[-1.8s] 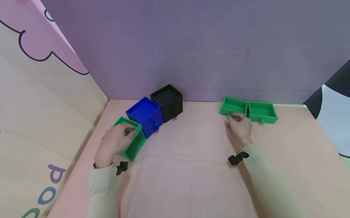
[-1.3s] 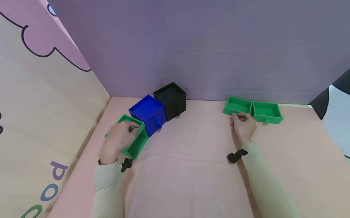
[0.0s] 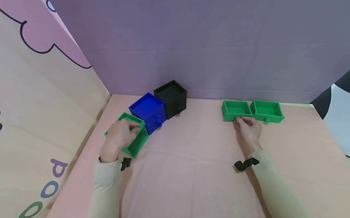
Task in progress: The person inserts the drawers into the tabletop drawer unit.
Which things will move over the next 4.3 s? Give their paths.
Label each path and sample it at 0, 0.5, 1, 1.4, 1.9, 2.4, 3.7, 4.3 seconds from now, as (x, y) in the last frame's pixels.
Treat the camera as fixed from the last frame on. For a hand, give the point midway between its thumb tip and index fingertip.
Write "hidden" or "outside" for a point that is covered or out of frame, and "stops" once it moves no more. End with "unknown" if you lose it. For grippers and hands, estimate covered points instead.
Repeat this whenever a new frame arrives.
green plastic drawer: (237, 110) (228, 117) (215, 124) (206, 128) (199, 133) (192, 139) (167, 148) (158, 147)
right hand: (242, 117) (237, 125) (227, 132) (221, 134) (215, 136) (208, 142) (186, 150) (175, 151)

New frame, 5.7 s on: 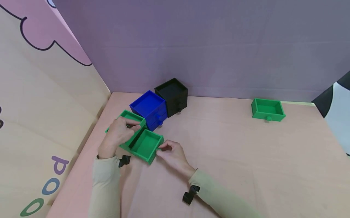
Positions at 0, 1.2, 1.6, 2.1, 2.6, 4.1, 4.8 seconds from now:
green plastic drawer: (147, 145) (145, 144) (144, 144) (143, 143) (141, 142) (139, 140) (139, 140)
right hand: (165, 149) (163, 148) (162, 149) (160, 147) (158, 146) (152, 142) (166, 145)

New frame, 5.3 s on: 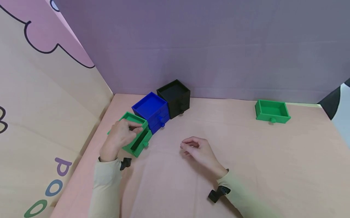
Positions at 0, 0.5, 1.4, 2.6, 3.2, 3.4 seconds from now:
right hand: (188, 143) (224, 134) (266, 126) (273, 120) stops

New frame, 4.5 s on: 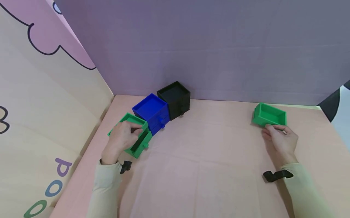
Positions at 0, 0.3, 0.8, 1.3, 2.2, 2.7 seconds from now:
green plastic drawer: (270, 116) (265, 116) (256, 119) (250, 123) (234, 128) (227, 131)
right hand: (271, 125) (267, 126) (261, 130) (256, 133) (243, 138) (237, 142)

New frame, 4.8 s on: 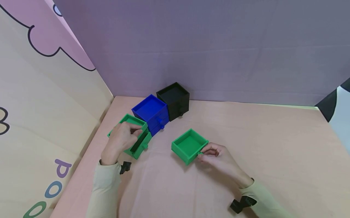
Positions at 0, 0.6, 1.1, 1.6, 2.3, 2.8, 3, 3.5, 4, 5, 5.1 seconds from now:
green plastic drawer: (190, 146) (180, 147) (171, 149) (165, 150) (157, 149) (152, 147) (150, 147) (147, 146) (146, 144) stops
right hand: (206, 154) (197, 155) (188, 157) (182, 156) (175, 155) (169, 153) (167, 153) (164, 152) (164, 151) stops

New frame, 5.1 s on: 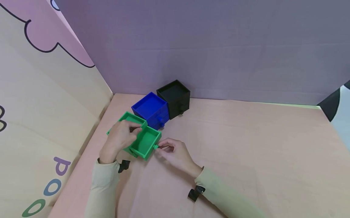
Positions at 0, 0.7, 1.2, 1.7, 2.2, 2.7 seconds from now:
right hand: (164, 147) (161, 145) (157, 142) (155, 141) (153, 140) (152, 139)

